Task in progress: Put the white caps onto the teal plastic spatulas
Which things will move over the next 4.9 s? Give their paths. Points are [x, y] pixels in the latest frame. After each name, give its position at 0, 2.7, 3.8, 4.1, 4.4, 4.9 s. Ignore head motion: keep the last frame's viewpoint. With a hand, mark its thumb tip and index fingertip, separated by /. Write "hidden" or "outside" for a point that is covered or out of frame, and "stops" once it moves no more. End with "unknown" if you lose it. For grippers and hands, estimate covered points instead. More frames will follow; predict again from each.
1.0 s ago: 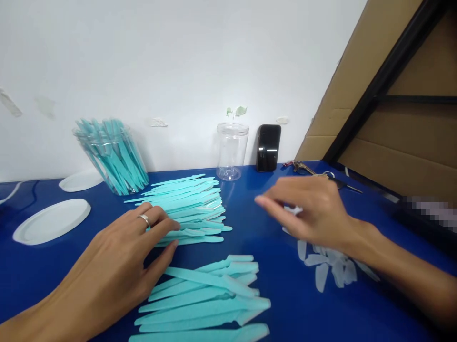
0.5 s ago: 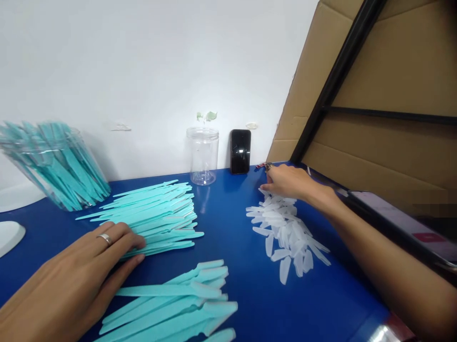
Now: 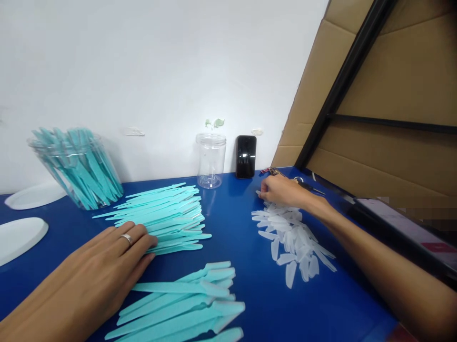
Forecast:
teal plastic spatula: [164, 251] hidden [175, 281] [182, 270] [179, 257] [180, 271]
teal plastic spatula: hidden hidden hidden hidden [137, 235] [158, 266]
translucent white cap: [260, 194] [220, 240] [212, 260] [214, 254] [215, 242] [213, 259]
right hand: [261, 194]/[266, 198] [204, 269]/[220, 242] [196, 273]/[217, 271] [209, 268]/[220, 259] [209, 256]/[223, 254] [216, 272]/[231, 270]

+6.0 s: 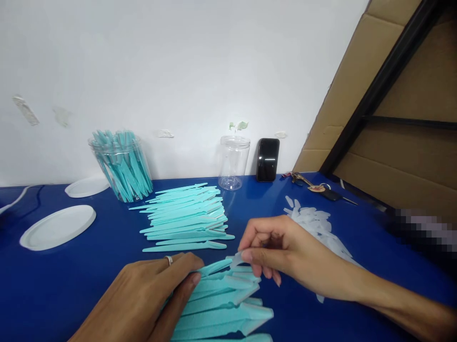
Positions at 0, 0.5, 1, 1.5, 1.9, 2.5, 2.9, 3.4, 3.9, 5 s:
teal plastic spatula: [199, 273] [204, 275] [208, 297] [206, 261] [209, 273] [210, 277] [210, 277] [210, 277] [210, 277] hidden
teal plastic spatula: [185, 247] [185, 247] [185, 247] [185, 247] [185, 247] [185, 247] [185, 247] [185, 247] [193, 242] [211, 275]
translucent white cap: [238, 259] [235, 267] [233, 289] [244, 255] [247, 266] [246, 269] [246, 269] [246, 269] [246, 269] hidden
translucent white cap: hidden hidden hidden hidden hidden hidden hidden [274, 189] [239, 239] [247, 268]
left hand: [198, 275]/[195, 294] [201, 281]/[195, 306] [201, 305]/[198, 320] [186, 260]/[186, 277] [187, 268]/[188, 286] [182, 245]/[190, 246] [182, 243]/[183, 251] [182, 240]/[183, 244] [181, 234]/[180, 248] [172, 278]/[199, 285]
right hand: [228, 265]/[243, 264] [224, 275]/[241, 275] [232, 289]/[246, 307] [232, 255]/[249, 263] [231, 270]/[249, 271] [250, 219]/[258, 229] [288, 193]/[297, 199] [276, 189]/[278, 194] [234, 243]/[242, 242] [237, 273]/[242, 281]

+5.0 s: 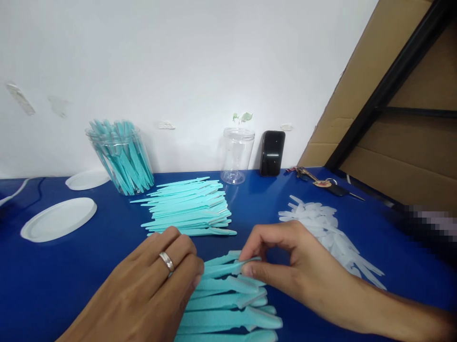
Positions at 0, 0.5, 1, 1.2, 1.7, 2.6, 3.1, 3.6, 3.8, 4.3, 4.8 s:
teal plastic spatula: [213, 271] [209, 295] [204, 307] [204, 307] [204, 307] [204, 307] [204, 307] [204, 307] [204, 307] [204, 307] hidden
teal plastic spatula: [194, 232] [194, 232] [194, 232] [194, 232] [192, 230] [197, 226] [205, 239] [209, 250] [210, 252] [217, 233] [202, 283]
translucent white cap: [250, 264] [247, 295] [250, 311] [250, 311] [250, 311] [250, 311] [250, 311] [250, 311] [250, 311] [250, 311] hidden
translucent white cap: hidden hidden hidden hidden [280, 206] [254, 219] [251, 219] [254, 230] [254, 235] [259, 220] [244, 285]
left hand: [172, 272]/[201, 280] [182, 296]/[197, 303] [179, 233]/[181, 239] [178, 233]/[177, 242] [173, 233]/[174, 238] [180, 240]/[180, 244] [184, 245]/[177, 262] [178, 256]/[184, 266] [192, 265]/[188, 261] [179, 242]/[177, 255] [151, 200]/[147, 210]
right hand: [240, 268]/[245, 278] [238, 295]/[252, 303] [276, 186]/[279, 196] [286, 194]/[290, 200] [285, 206]/[288, 213] [252, 219]/[260, 228] [248, 219]/[255, 226] [243, 231]/[250, 239] [244, 239]/[248, 249] [258, 217]/[251, 225] [245, 269]/[254, 288]

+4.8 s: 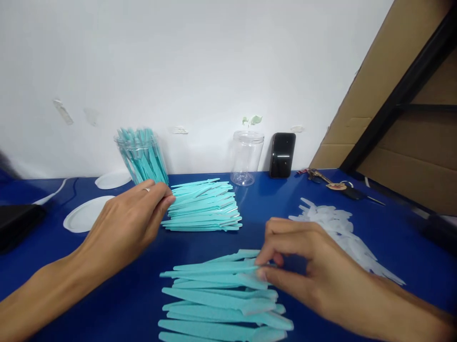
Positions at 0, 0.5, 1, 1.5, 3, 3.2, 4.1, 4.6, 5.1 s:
teal plastic spatula: [214, 276] [217, 290] [217, 288] [217, 288] hidden hidden hidden hidden hidden
teal plastic spatula: hidden hidden [204, 227] [204, 227] [219, 260] [220, 263] [220, 336] hidden hidden
translucent white cap: hidden hidden hidden [300, 194] [249, 251] [249, 259] hidden hidden hidden
left hand: [168, 199]/[164, 208] [174, 206]/[171, 216] [177, 216]/[173, 223] [186, 223]/[181, 231] [200, 253]/[199, 271] [201, 259]/[204, 274] [220, 341]/[204, 314] [216, 329]/[219, 317] [203, 247]/[204, 241]
right hand: [255, 266]/[264, 283] [252, 269]/[258, 286] [307, 194]/[314, 204] [302, 192]/[300, 196] [243, 252]/[260, 248] [240, 254]/[258, 255] unknown

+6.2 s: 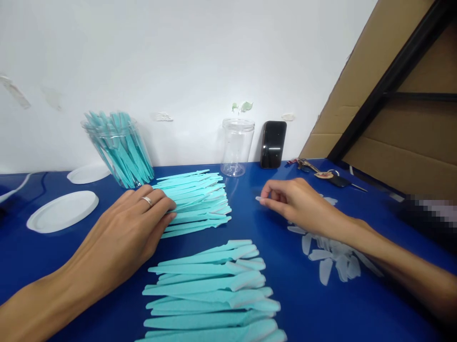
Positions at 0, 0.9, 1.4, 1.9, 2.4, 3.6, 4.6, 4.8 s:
teal plastic spatula: [189, 229] [200, 227] [205, 231] [210, 242] [208, 225] [201, 276] hidden hidden
teal plastic spatula: hidden hidden hidden hidden [181, 248] hidden [193, 234] [195, 237]
translucent white cap: [260, 199] [257, 202] [247, 207] [242, 221] [242, 219] [250, 264] hidden hidden
translucent white cap: hidden hidden hidden hidden hidden [280, 216] [264, 225] [254, 222]
left hand: [173, 212]/[171, 219] [183, 241]/[182, 253] [188, 245]/[186, 262] unknown
right hand: [259, 201]/[265, 207] [257, 192]/[265, 200] [250, 203]/[256, 208] [250, 224]/[255, 220] [242, 225]/[258, 228] [272, 220]/[288, 223] [260, 217]/[262, 220] [260, 218]/[260, 216]

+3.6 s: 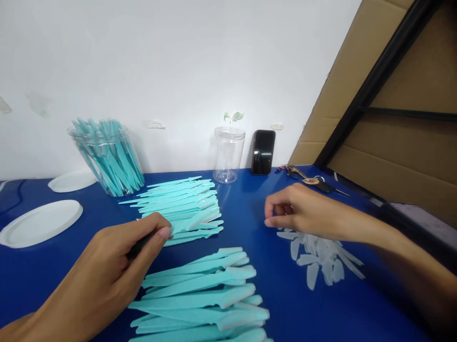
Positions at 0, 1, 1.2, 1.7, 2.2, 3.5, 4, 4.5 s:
teal plastic spatula: hidden [183, 244] [185, 247] [187, 247] [188, 249] [198, 231] [197, 251] [202, 266]
translucent white cap: [270, 222] [254, 233] [244, 230] [235, 234] [230, 237] [236, 225] [234, 241] [236, 255]
right hand: [262, 227]/[277, 230] [250, 225]/[252, 228] [250, 225]/[250, 224] [236, 233]/[251, 229] [233, 252]/[245, 237] [236, 234]/[251, 227] [233, 250]/[247, 242] [240, 258]/[247, 256]

